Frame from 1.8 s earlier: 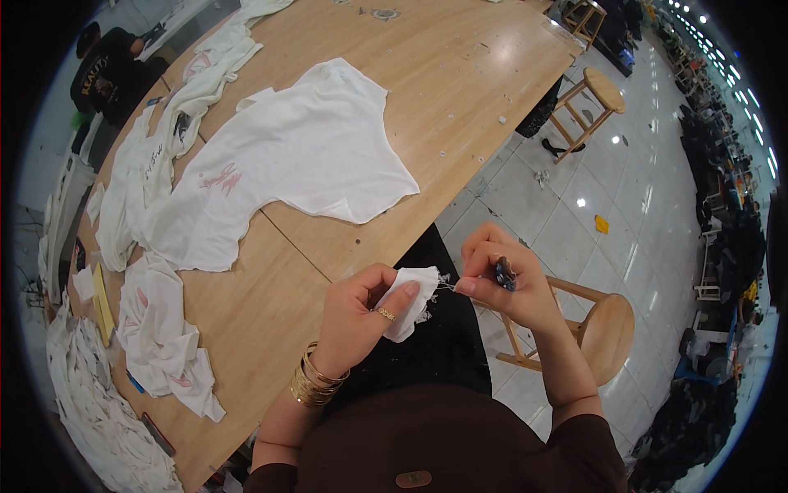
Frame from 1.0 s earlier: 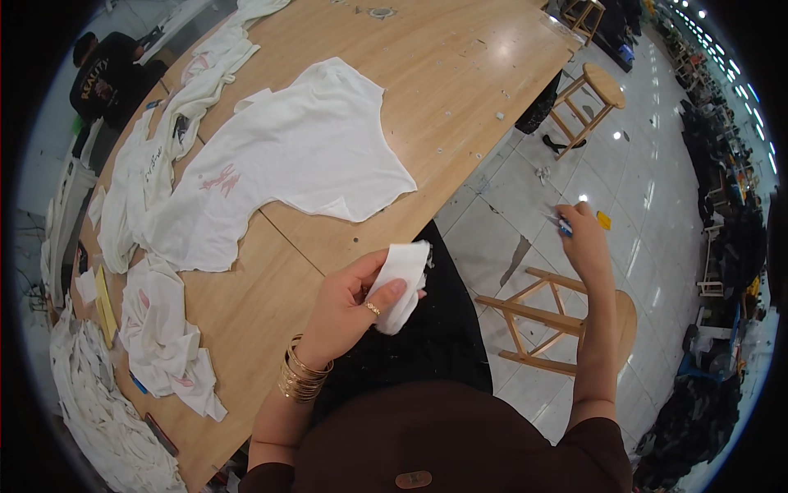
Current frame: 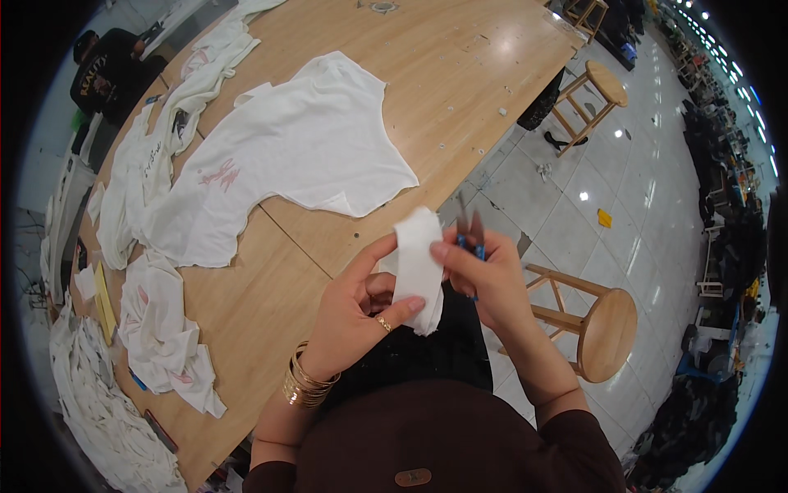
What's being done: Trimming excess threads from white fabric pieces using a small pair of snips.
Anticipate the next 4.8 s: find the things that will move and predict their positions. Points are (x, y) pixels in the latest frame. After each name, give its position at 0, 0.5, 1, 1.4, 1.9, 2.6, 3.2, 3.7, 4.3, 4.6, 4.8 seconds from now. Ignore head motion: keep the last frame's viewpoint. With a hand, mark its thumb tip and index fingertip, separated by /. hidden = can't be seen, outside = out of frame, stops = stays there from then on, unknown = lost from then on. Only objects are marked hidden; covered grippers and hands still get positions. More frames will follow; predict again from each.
white fabric band: (419, 269) (431, 270) (435, 265) (437, 263) (437, 244) (430, 272) (431, 285) (419, 265) (412, 273) (412, 281) (415, 286)
blue-handled thread snips: (470, 240) (505, 211) (540, 197) (538, 200) (536, 212) (533, 238) (497, 241) (490, 249) (483, 274) (463, 284) (468, 292)
left hand: (419, 306)/(399, 237) (406, 331)/(397, 267) (389, 323)/(389, 270) (389, 312)/(395, 281) (377, 279)/(378, 263) (362, 278)/(349, 257) (425, 264)/(428, 259) (412, 271)/(414, 260) (404, 279)/(407, 274) stops
right hand: (437, 248)/(434, 249) (476, 205)/(475, 207) (522, 184)/(517, 187) (520, 188)/(517, 190) (521, 213)/(509, 198) (520, 259)/(504, 236) (458, 257)/(448, 226) (444, 286)/(452, 251) (444, 278)/(442, 263) (433, 299)/(435, 286) (438, 309)/(443, 301)

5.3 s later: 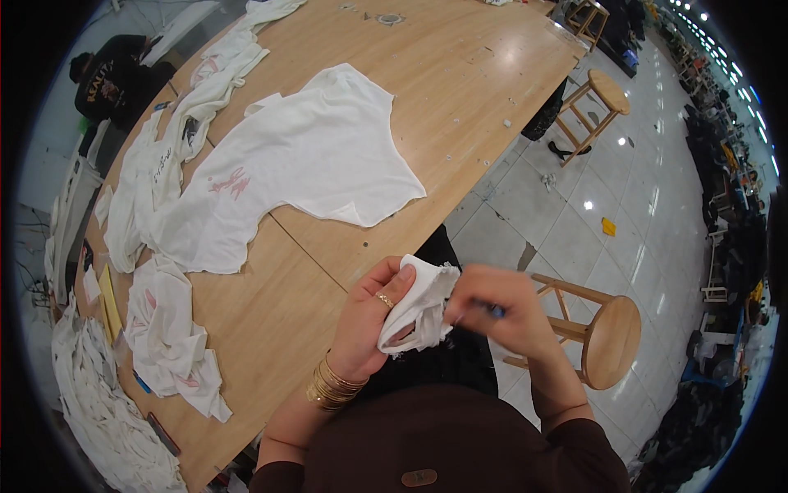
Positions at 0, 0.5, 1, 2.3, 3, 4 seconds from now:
blue-handled thread snips: (486, 308) (487, 265) (456, 296) (450, 300) (462, 296) (459, 291)
left hand: (406, 268)/(422, 276) (423, 304)/(424, 293) (407, 293)/(411, 292) (408, 293)/(413, 289) (409, 296)/(415, 286) (414, 301)/(416, 287)
right hand: (448, 312)/(454, 302) (449, 275)/(452, 273) (460, 308)/(465, 285) (455, 307)/(460, 289) (456, 306)/(469, 287) (463, 297)/(472, 284)

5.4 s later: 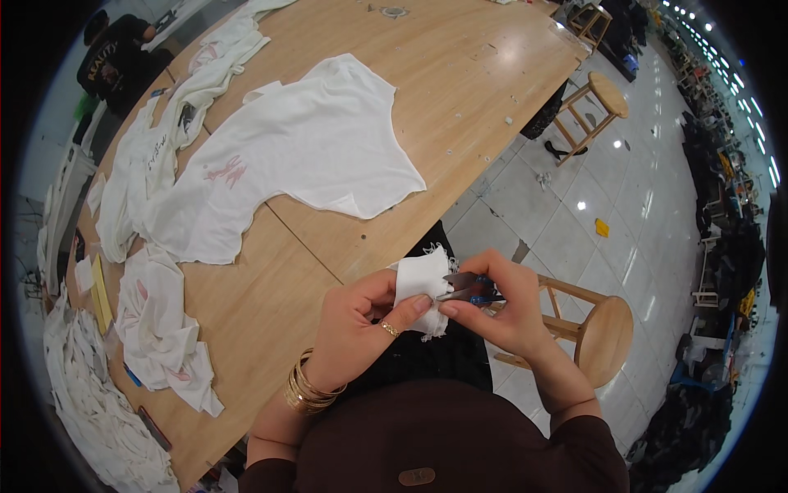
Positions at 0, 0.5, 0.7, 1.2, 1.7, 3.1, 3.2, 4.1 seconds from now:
blue-handled thread snips: (473, 288) (472, 288) (472, 290) (465, 292) (465, 284) (490, 267) (508, 259) (519, 260)
left hand: (423, 302)/(427, 286) (425, 301)/(422, 289) (424, 300)/(422, 288) (421, 299)/(418, 290) (421, 301)/(420, 283) (422, 296)/(422, 276) (421, 297)/(422, 278) (414, 293)/(410, 290)
right hand: (446, 303)/(463, 281) (445, 308)/(458, 290) (447, 300)/(467, 276) (452, 306)/(471, 288) (458, 294)/(475, 275) (476, 279)/(481, 267) (488, 278)/(488, 258) (491, 262)/(498, 264)

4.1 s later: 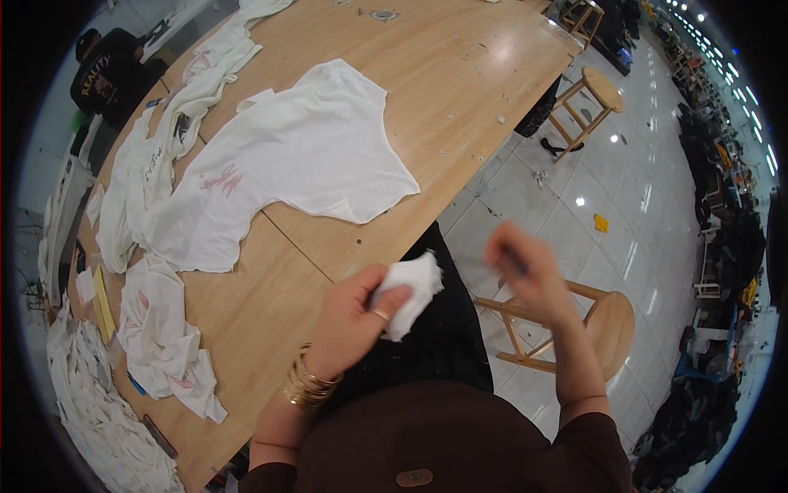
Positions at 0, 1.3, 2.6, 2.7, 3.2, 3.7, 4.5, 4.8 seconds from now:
blue-handled thread snips: (513, 260) (549, 235) (472, 294) (475, 300) (509, 238) (481, 267) (461, 290) (460, 288)
left hand: (409, 296)/(405, 293) (400, 288)/(403, 292) (417, 289)/(392, 311) (420, 293)/(396, 313) (407, 288)/(389, 308) (428, 324)/(433, 295) (419, 321)/(420, 285) (420, 320)/(420, 290)
right hand: (486, 263)/(493, 264) (497, 251)/(502, 234) (438, 299)/(436, 282) (443, 293)/(445, 281) (491, 237)/(497, 219) (446, 275)/(449, 277) (455, 307)/(454, 270) (457, 302)/(454, 272)

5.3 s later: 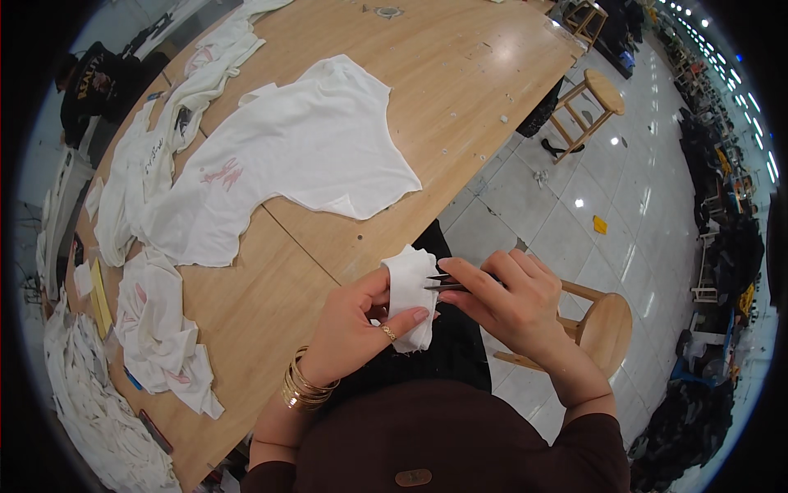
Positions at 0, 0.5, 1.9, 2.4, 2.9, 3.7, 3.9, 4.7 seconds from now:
blue-handled thread snips: (457, 283) (452, 293) (462, 280) (462, 280) (459, 280) (464, 275) (468, 298) (479, 271)
left hand: (423, 310)/(421, 278) (420, 299)/(426, 276) (416, 293)/(421, 278) (418, 295)/(416, 285) (421, 296)/(418, 285) (427, 297)/(424, 282) (426, 299)/(422, 283) (414, 302)/(413, 278)
right hand: (454, 294)/(453, 263) (445, 299)/(454, 280) (459, 292)/(469, 272) (458, 291)/(469, 271) (456, 289)/(468, 273) (434, 284)/(458, 289) (439, 274)/(459, 296) (460, 279)/(480, 268)

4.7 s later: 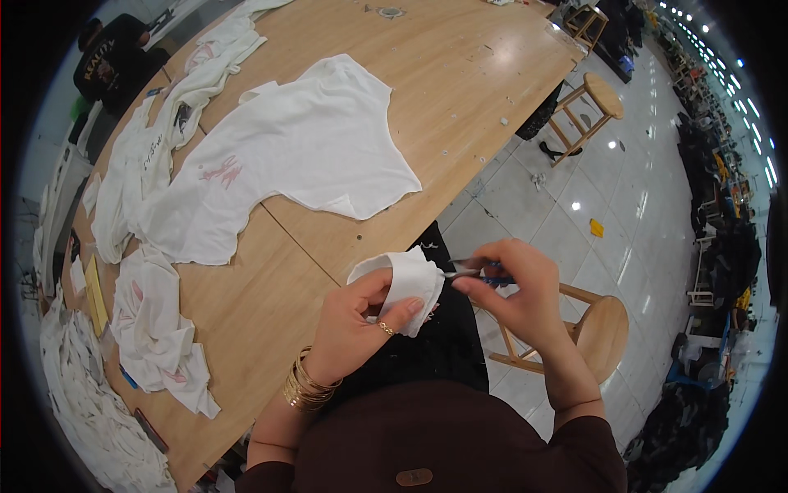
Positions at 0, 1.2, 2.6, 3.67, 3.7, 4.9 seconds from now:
blue-handled thread snips: (480, 272) (462, 281) (465, 282) (453, 285) stops
left hand: (415, 303)/(414, 279) (417, 311)/(416, 280) (410, 286)/(417, 287) (402, 287)/(394, 301) (402, 287)/(395, 300) (399, 282)/(395, 293)
right hand: (461, 280)/(481, 269) (456, 286)/(477, 277) (435, 294)/(454, 285) (444, 292)/(464, 282) (444, 292)/(464, 282) (438, 293)/(457, 279)

